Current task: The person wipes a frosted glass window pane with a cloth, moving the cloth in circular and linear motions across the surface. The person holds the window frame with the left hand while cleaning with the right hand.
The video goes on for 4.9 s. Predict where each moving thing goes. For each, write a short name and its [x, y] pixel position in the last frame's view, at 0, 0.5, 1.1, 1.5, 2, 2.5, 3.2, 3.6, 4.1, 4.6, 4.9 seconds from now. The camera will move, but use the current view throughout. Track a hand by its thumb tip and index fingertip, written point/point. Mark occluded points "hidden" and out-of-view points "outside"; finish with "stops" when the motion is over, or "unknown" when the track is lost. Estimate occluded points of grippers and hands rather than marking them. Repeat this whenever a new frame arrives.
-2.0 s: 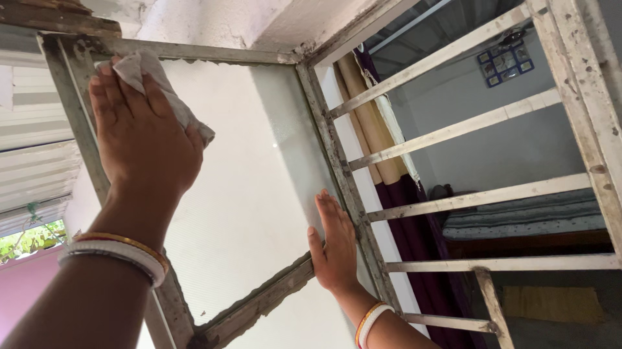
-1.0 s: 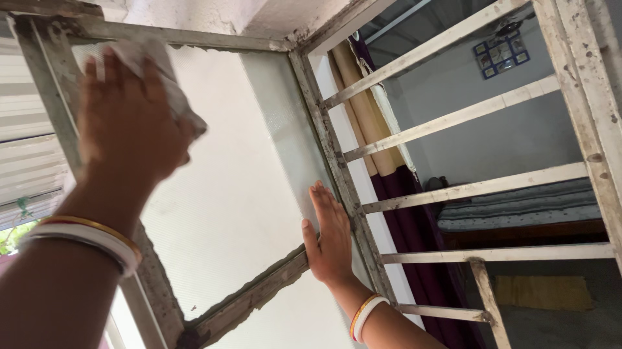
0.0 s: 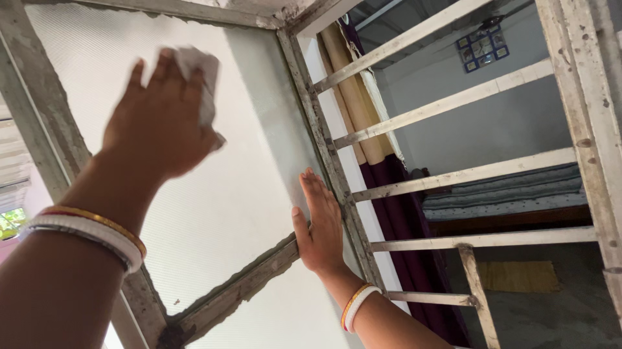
grey cleaning cloth: [197, 80] [186, 53] [189, 46] [184, 54] [196, 97] [196, 110] [193, 122] [189, 122] [99, 118] [148, 103] [162, 100]
left hand: [218, 132]/[191, 62] [186, 99]/[191, 34] [183, 89]/[187, 32] [179, 102]/[182, 42] [183, 138]/[186, 81] [204, 155]/[184, 97] [221, 174]/[181, 120] [214, 176]/[192, 124] [96, 195]/[50, 132] [113, 190]/[62, 137] [108, 198]/[65, 146]
right hand: [297, 207]/[305, 175] [297, 208]/[306, 175] [299, 208]/[307, 175] [299, 210]/[307, 175] [297, 212]/[303, 177] [297, 212]/[303, 177] [297, 214]/[302, 179] [199, 188]/[184, 149] [113, 195]/[92, 150] [149, 170]/[130, 126] [183, 152]/[155, 123]

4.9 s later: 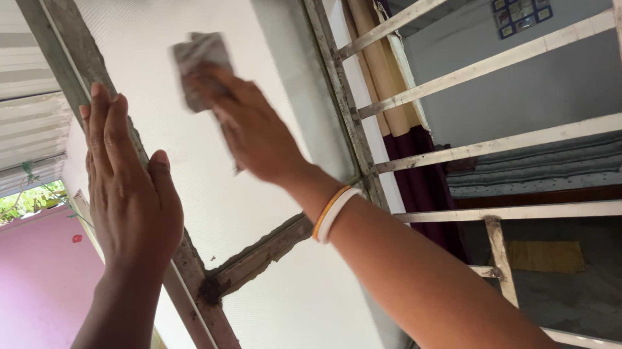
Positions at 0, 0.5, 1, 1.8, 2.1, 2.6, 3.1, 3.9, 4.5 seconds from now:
grey cleaning cloth: [200, 62] [187, 63] [209, 51] [235, 13] [183, 12] [226, 0] outside outside [295, 7]
right hand: [219, 115]/[194, 85] [214, 116]/[179, 82] [222, 98]/[193, 58] [248, 54]/[225, 15] [206, 61]/[177, 18] [234, 47]/[212, 2] [256, 34]/outside [252, 41]/outside [299, 39]/[284, 1]

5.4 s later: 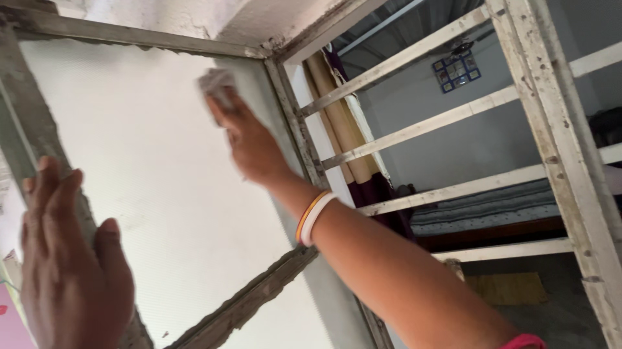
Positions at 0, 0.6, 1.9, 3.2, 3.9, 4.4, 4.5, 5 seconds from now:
grey cleaning cloth: [218, 87] [267, 94] [230, 97] [179, 107] [176, 117] [106, 173] [151, 153] [95, 176]
left hand: [108, 221]/[66, 175] [98, 220]/[62, 173] [98, 230]/[59, 183] [99, 228]/[57, 185] [70, 224]/[1, 211] [71, 219]/[37, 224] [70, 219]/[48, 234] [68, 215]/[55, 225]
right hand: [234, 129]/[209, 94] [271, 124]/[255, 90] [245, 133]/[221, 101] [202, 151]/[168, 118] [197, 167]/[165, 131] [152, 229]/[106, 216] [180, 212]/[141, 185] [149, 232]/[89, 214]

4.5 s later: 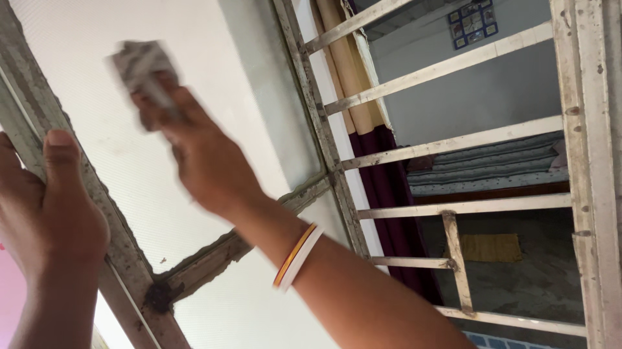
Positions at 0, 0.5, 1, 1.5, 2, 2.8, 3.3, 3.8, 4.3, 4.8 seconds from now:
grey cleaning cloth: [144, 73] [84, 88] [70, 69] [177, 48] [199, 50] [200, 48] [227, 48] [216, 51] [196, 47] [227, 47]
left hand: [61, 132]/[39, 147] [59, 126]/[46, 140] [61, 128]/[26, 114] [67, 144]/[40, 145] [67, 133]/[54, 151] [64, 140]/[84, 187] [71, 139]/[83, 208] [70, 150]/[86, 197] [75, 147]/[91, 191] [75, 140]/[92, 197]
right hand: [176, 141]/[135, 107] [146, 156]/[81, 128] [137, 141]/[67, 101] [184, 105]/[153, 64] [211, 106]/[180, 66] [203, 103]/[179, 75] [241, 94]/[212, 62] [233, 102]/[203, 74] [211, 97]/[186, 69] [239, 90]/[219, 69]

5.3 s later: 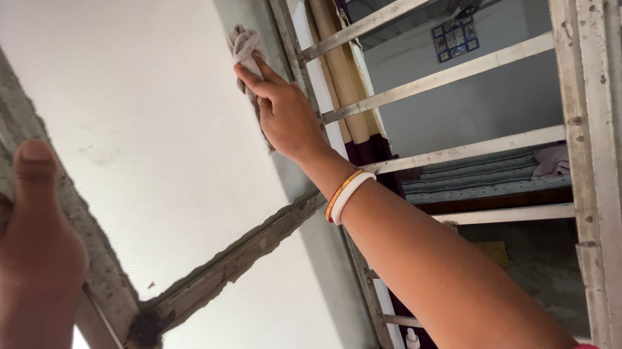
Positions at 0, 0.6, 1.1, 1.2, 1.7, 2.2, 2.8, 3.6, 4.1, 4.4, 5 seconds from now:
grey cleaning cloth: [246, 50] [282, 63] [280, 84] [290, 82] [272, 94] [266, 100] [278, 106] [238, 110] [264, 102] [219, 110] [176, 116]
left hand: [37, 155]/[61, 212] [42, 152]/[59, 216] [36, 161]/[57, 243] [38, 161]/[51, 212] [43, 155]/[59, 230] [52, 158]/[62, 217] [42, 165]/[68, 203] [46, 164]/[39, 172] [45, 153]/[55, 214] [43, 168]/[37, 174] [41, 152]/[22, 165]
right hand: [256, 91]/[230, 64] [283, 97]/[264, 72] [282, 119]/[266, 93] [296, 121]/[278, 95] [287, 133]/[263, 107] [277, 139]/[255, 111] [279, 141]/[262, 119] [247, 157]/[229, 133] [268, 139]/[250, 111] [232, 160]/[208, 133] [197, 170]/[170, 143]

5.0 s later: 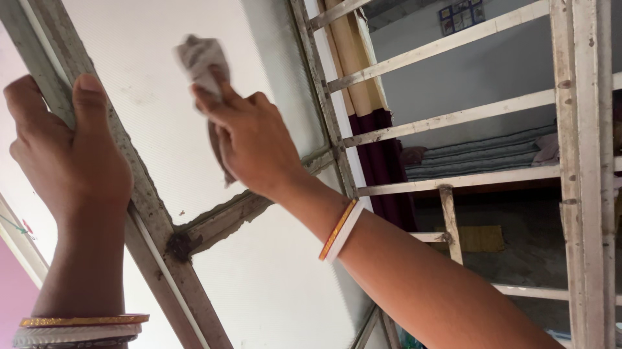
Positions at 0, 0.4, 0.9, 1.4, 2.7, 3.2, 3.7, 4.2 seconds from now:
grey cleaning cloth: [203, 66] [247, 61] [217, 66] [166, 82] [169, 112] [186, 143] [232, 182] [218, 159]
left hand: [86, 86]/[67, 99] [81, 89]/[61, 99] [75, 89]/[59, 91] [74, 93]/[56, 93] [123, 156]/[57, 108] [197, 176]/[166, 126] [223, 224]/[230, 183] [204, 198]/[215, 161]
right hand: [221, 120]/[196, 92] [254, 106]/[231, 77] [235, 116]/[203, 88] [200, 143]/[158, 119] [184, 175]/[156, 141] [256, 198]/[263, 158] [273, 217]/[279, 183] [277, 215]/[280, 185]

